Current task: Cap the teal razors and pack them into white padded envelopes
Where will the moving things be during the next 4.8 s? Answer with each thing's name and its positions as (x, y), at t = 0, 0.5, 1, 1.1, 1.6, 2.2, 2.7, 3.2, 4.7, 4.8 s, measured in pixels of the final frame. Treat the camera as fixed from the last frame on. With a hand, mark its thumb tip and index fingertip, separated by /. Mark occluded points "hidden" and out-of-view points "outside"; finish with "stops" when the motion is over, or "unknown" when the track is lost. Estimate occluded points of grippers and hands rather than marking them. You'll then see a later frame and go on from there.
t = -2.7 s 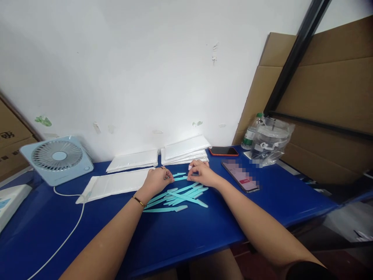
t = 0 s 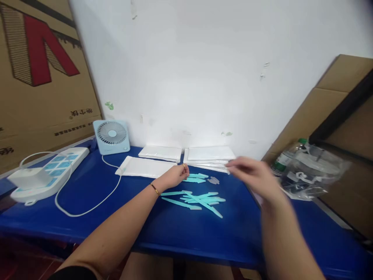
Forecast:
left hand: (188, 175)/(188, 177) (188, 175)/(187, 176) (185, 184)/(184, 185) (189, 181)/(189, 183) (196, 196)/(192, 193) (182, 177)/(179, 176) (195, 188)/(193, 189) (190, 183)/(190, 182) (195, 180)/(193, 183) (194, 180)/(193, 181)
right hand: (221, 172)/(219, 166) (210, 180)/(209, 179) (199, 185)/(197, 180) (199, 185)/(197, 183) (215, 176)/(213, 176) (212, 182)/(212, 181) (209, 193)/(209, 190) (217, 196)/(217, 192) (214, 188)/(213, 188) (213, 185)/(213, 185)

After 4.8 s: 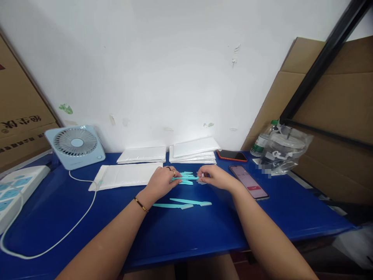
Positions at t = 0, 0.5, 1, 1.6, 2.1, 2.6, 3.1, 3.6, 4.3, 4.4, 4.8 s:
teal razor: (173, 205) (173, 205) (173, 205) (173, 205) (180, 196) (178, 172) (178, 170) (181, 174) stops
teal razor: (191, 201) (191, 201) (190, 198) (177, 176) hidden hidden hidden hidden hidden hidden hidden
clear razor cap: hidden hidden hidden hidden hidden (201, 166) (192, 166) (191, 171) hidden hidden hidden
left hand: (180, 179)/(180, 179) (173, 175)/(172, 178) (184, 192)/(181, 194) (175, 180)/(173, 179) (178, 196)/(176, 197) (176, 174)/(176, 179) (174, 170)/(173, 178) (181, 175)/(181, 171) (188, 195)/(190, 191) (185, 190)/(187, 190) (174, 181)/(179, 180)
right hand: (201, 180)/(200, 180) (203, 177)/(201, 177) (203, 182)/(203, 183) (201, 178)/(204, 178) (195, 187)/(192, 183) (203, 168)/(201, 167) (198, 168)/(194, 164) (197, 170)/(193, 167) (195, 170)/(195, 169) (201, 170)/(200, 170) (209, 174)/(206, 173)

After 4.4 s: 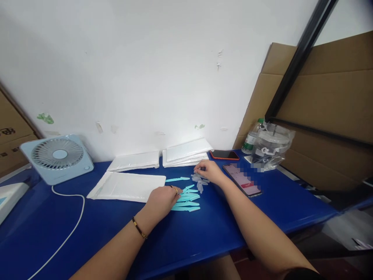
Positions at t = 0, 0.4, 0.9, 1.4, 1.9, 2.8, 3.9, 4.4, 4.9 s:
left hand: (179, 195)/(182, 195) (168, 187)/(173, 185) (168, 184)/(171, 179) (171, 180)/(174, 178) (174, 189)/(173, 190) (171, 183)/(170, 185) (170, 179)/(170, 181) (173, 178)/(172, 179) (173, 190)/(172, 191)
right hand: (195, 173)/(194, 172) (203, 176)/(201, 176) (194, 179)/(191, 181) (189, 180)/(184, 182) (198, 187)/(196, 186) (193, 182)/(190, 183) (194, 168)/(196, 167) (186, 173)/(187, 173) (210, 181)/(208, 180)

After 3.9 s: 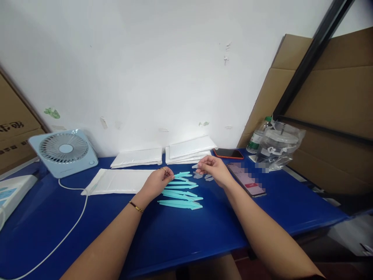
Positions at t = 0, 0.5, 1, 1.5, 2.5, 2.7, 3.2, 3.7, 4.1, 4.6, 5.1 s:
left hand: (174, 176)/(173, 178) (176, 175)/(175, 176) (176, 187)/(175, 188) (178, 186)/(177, 189) (177, 180)/(173, 185) (178, 180)/(176, 183) (177, 187)/(175, 191) (176, 180)/(174, 183) (176, 180)/(175, 182) (178, 179)/(177, 181) (175, 190)/(173, 190)
right hand: (198, 165)/(200, 165) (190, 171)/(191, 170) (213, 180)/(211, 178) (208, 184)/(204, 182) (199, 181)/(196, 181) (197, 179)/(194, 179) (210, 176)/(208, 176) (206, 181)/(203, 180) (203, 181)/(198, 181) (198, 181)/(193, 182) (198, 179)/(196, 179)

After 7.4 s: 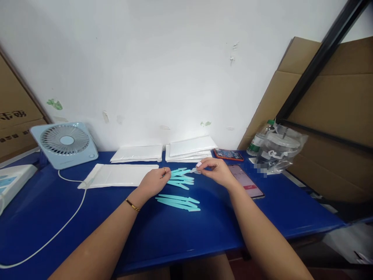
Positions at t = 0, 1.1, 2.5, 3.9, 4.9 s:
left hand: (169, 173)/(166, 181) (169, 173)/(164, 180) (172, 174)/(169, 181) (173, 175)/(171, 177) (181, 201)/(180, 199)
right hand: (199, 171)/(198, 170) (198, 172)/(196, 172) (193, 175)/(192, 175) (201, 161)/(201, 163) (202, 170)/(199, 170)

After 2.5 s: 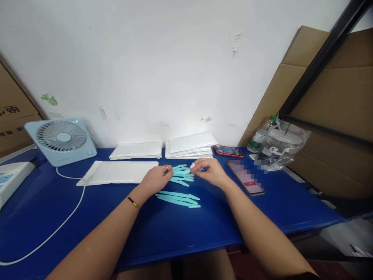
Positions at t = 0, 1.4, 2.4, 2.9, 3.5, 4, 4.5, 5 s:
teal razor: hidden (178, 197) (182, 197) (178, 168) (180, 167) hidden hidden hidden
teal razor: (178, 202) (178, 202) (178, 202) (178, 202) (178, 202) (182, 202) (182, 177) (180, 171)
clear razor cap: hidden hidden hidden hidden hidden (209, 166) (203, 163) (191, 167)
left hand: (172, 171)/(168, 178) (173, 172)/(170, 174) (180, 198)/(180, 196) (175, 171)/(174, 174) (174, 171)/(173, 173) (182, 198)/(181, 191) (179, 180)/(179, 184) (175, 171)/(174, 176)
right hand: (193, 172)/(192, 172) (201, 157)/(201, 159) (202, 167)/(199, 167) (199, 158)/(200, 157) (191, 165)/(191, 165) (209, 160)/(210, 161) (205, 166)/(201, 164) (195, 168)/(192, 165)

